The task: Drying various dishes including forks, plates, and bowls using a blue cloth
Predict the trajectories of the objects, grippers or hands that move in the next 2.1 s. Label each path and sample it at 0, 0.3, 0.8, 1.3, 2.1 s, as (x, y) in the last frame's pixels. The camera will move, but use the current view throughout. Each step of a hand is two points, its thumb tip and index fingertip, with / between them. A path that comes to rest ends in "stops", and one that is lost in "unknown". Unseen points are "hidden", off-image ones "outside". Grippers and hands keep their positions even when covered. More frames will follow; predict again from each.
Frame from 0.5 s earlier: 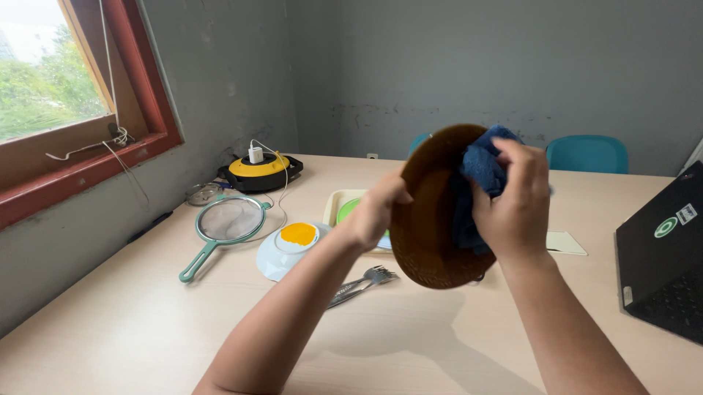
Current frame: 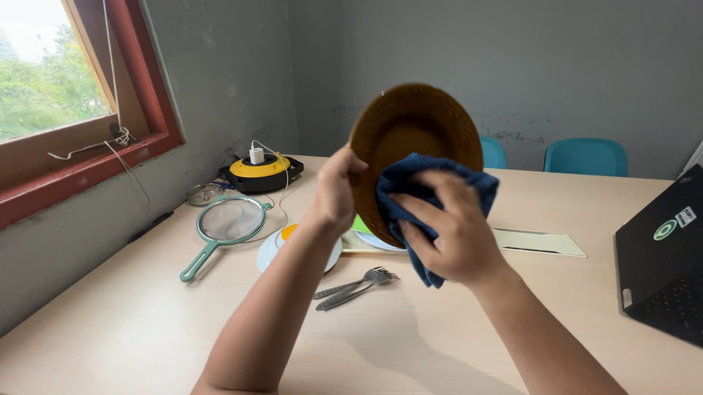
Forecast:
brown plate: (415, 165) (415, 168) (432, 210) (409, 165) (445, 217)
blue cloth: (432, 203) (449, 195) (457, 207) (440, 219) (438, 223)
left hand: (367, 159)/(385, 144) (377, 164)/(404, 127) (401, 193)/(424, 177) (358, 167)/(378, 131) (414, 185)/(425, 192)
right hand: (404, 219)/(395, 199) (440, 191)/(430, 171) (450, 185)/(437, 166) (413, 213)/(399, 199) (416, 209)/(407, 193)

